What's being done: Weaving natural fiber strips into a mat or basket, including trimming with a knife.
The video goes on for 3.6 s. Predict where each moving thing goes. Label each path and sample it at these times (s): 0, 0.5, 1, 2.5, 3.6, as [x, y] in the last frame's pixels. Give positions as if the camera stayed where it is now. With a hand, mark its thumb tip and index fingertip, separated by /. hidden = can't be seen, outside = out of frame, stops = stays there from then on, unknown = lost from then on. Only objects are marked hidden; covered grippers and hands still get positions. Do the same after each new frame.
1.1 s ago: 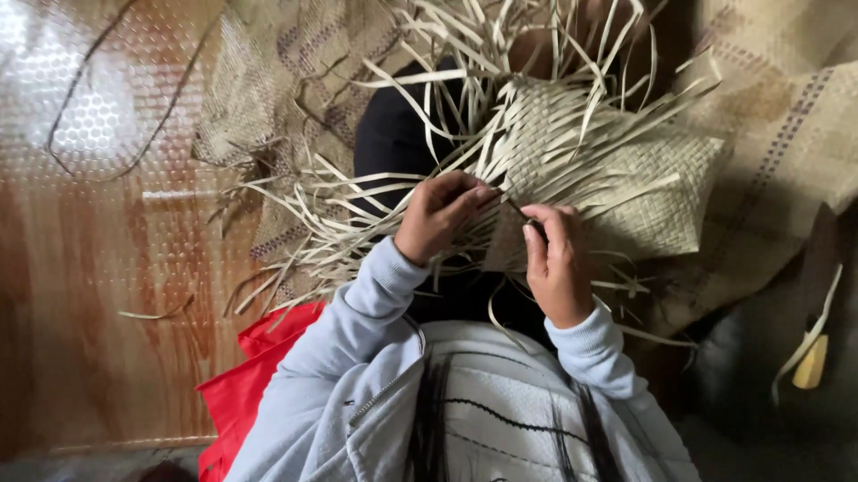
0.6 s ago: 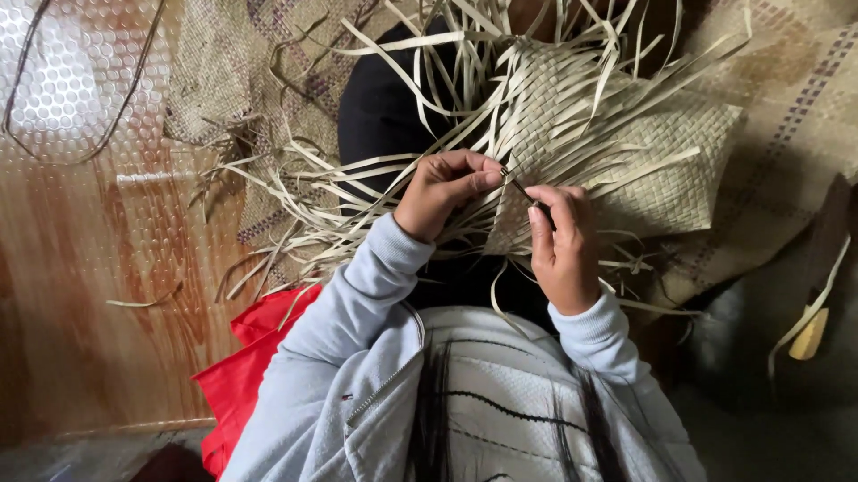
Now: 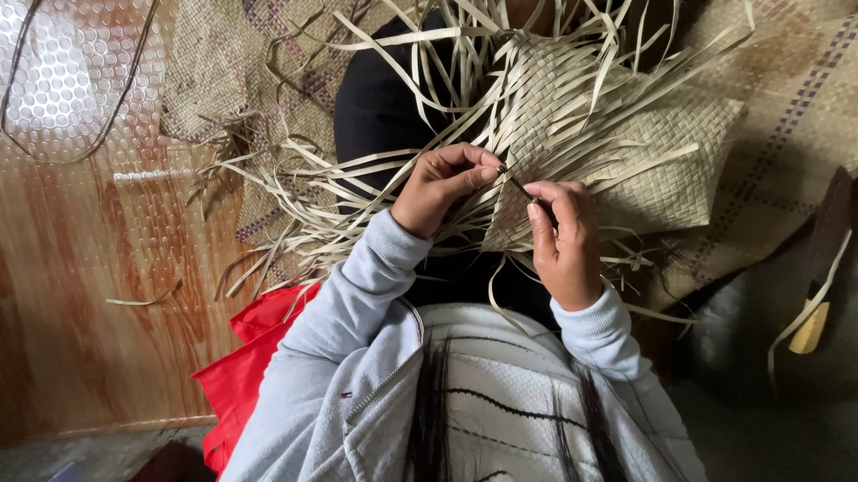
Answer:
small dark knife: [524, 191] [524, 190] [528, 190] [528, 212] [538, 213]
left hand: [499, 176]/[500, 165] [500, 173]/[502, 162] [505, 174]/[504, 165] [512, 186]/[508, 163] [527, 194]/[506, 197]
right hand: [535, 202]/[525, 186] [537, 202]/[525, 186] [539, 200]/[528, 185] [533, 225]/[524, 203] [542, 229]/[523, 199]

